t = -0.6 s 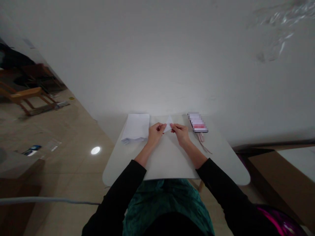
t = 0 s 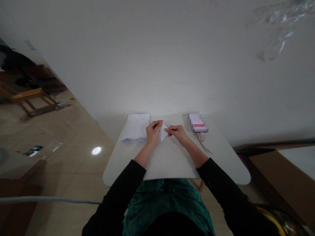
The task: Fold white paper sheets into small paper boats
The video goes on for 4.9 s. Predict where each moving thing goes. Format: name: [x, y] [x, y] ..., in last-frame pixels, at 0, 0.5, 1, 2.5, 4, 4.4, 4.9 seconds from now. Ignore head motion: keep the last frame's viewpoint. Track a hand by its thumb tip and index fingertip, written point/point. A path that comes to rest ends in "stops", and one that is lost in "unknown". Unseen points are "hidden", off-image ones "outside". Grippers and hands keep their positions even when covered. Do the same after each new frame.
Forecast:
folded white paper boat: [163, 132] [167, 127] [171, 124] [165, 124] [168, 125] [166, 125] [167, 123]
left hand: [162, 121]/[163, 121] [167, 124]/[167, 125] [172, 127]/[170, 129] [166, 122]/[168, 120] [165, 123]/[166, 120] [162, 120]/[163, 122] [167, 125]/[165, 124]
right hand: [165, 130]/[166, 133] [170, 125]/[169, 128] [173, 122]/[173, 124] [166, 127]/[166, 126] [172, 124]/[169, 121] [171, 126]/[166, 122] [170, 126]/[167, 124]

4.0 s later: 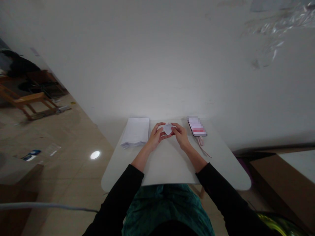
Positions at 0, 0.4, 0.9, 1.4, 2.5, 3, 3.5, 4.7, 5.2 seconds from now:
right hand: [172, 128]/[168, 125] [170, 130]/[166, 126] [169, 130]/[167, 129] [170, 127]/[171, 128] [169, 129]/[169, 130] [169, 128]/[169, 130] [165, 131]/[165, 135] [167, 131]/[171, 138] [165, 132]/[166, 133]

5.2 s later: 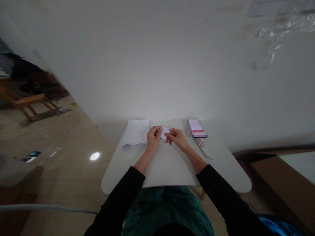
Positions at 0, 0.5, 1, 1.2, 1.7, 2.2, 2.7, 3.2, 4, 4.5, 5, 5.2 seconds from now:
folded white paper boat: [164, 133] [165, 135] [166, 134] [166, 134] [163, 135] [164, 137] [165, 139] stops
left hand: [163, 128]/[164, 127] [163, 129]/[164, 131] [164, 132]/[165, 130] [165, 132]/[165, 130] [162, 136]/[163, 134] [163, 137]/[164, 135] [164, 139]/[164, 139] [169, 142]/[167, 143] [167, 139]/[166, 140] stops
right hand: [165, 134]/[166, 135] [164, 136]/[166, 138] [167, 132]/[168, 131] [168, 132]/[169, 132] [162, 136]/[163, 139] [164, 137]/[164, 136] [169, 135]/[168, 136] [170, 135]/[169, 136] [169, 135]/[169, 137] [169, 135]/[168, 137] [170, 135]/[169, 136] [172, 134]/[170, 135]

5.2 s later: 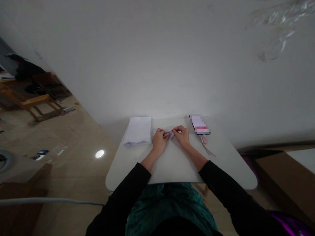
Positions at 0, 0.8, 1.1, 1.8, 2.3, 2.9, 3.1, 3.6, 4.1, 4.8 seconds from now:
folded white paper boat: [170, 136] [171, 135] [170, 134] [170, 134] [169, 134] [162, 133] [164, 133] [166, 132] [166, 132] [168, 130]
left hand: [169, 135]/[168, 134] [169, 135]/[168, 134] [169, 134]/[167, 136] [168, 135]/[168, 137] [169, 133]/[170, 133] [157, 124]/[163, 128] [160, 124]/[167, 127] [158, 125]/[171, 124] [159, 125]/[170, 124] [162, 126]/[167, 122]
right hand: [174, 131]/[172, 131] [174, 130]/[173, 131] [174, 130]/[173, 131] [173, 133]/[169, 133] [170, 132]/[170, 133] [165, 136]/[165, 136] [165, 135]/[164, 137] [167, 136]/[164, 137] [167, 135]/[167, 135] [167, 134]/[167, 135]

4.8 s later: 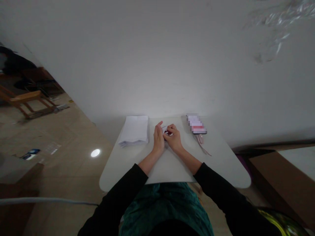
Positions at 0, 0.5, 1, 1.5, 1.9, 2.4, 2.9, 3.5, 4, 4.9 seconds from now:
folded white paper boat: [164, 130] [165, 131] [165, 131] [165, 130] [164, 131] [160, 129] [161, 129] [161, 127] [162, 131] [162, 136]
left hand: [159, 125]/[163, 122] [162, 128]/[169, 126] [169, 129]/[168, 127] [168, 129]/[168, 127] [168, 130]/[167, 127] [159, 126]/[164, 127] [157, 126]/[164, 127] [158, 122]/[162, 119] [163, 124]/[167, 121] [165, 128]/[170, 129]
right hand: [164, 134]/[163, 135] [164, 133]/[164, 136] [166, 133]/[164, 134] [167, 133]/[164, 135] [166, 133]/[165, 134] [162, 134]/[163, 135] [161, 135]/[163, 136] [166, 128]/[163, 132] [168, 127]/[167, 129] [163, 130]/[163, 131]

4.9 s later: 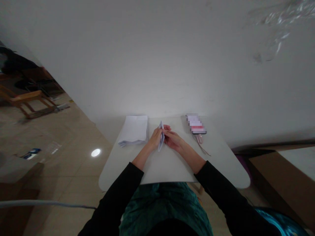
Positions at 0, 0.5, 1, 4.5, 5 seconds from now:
folded white paper boat: [161, 136] [161, 137] [163, 136] [163, 129] [164, 126]
left hand: [164, 128]/[169, 129] [165, 127]/[169, 130] [163, 125]/[170, 129] [165, 127]/[166, 129] [163, 126]/[161, 124]
right hand: [163, 130]/[163, 131] [163, 130]/[163, 133] [164, 130]/[165, 131] [167, 128]/[166, 129] [167, 128]/[167, 127]

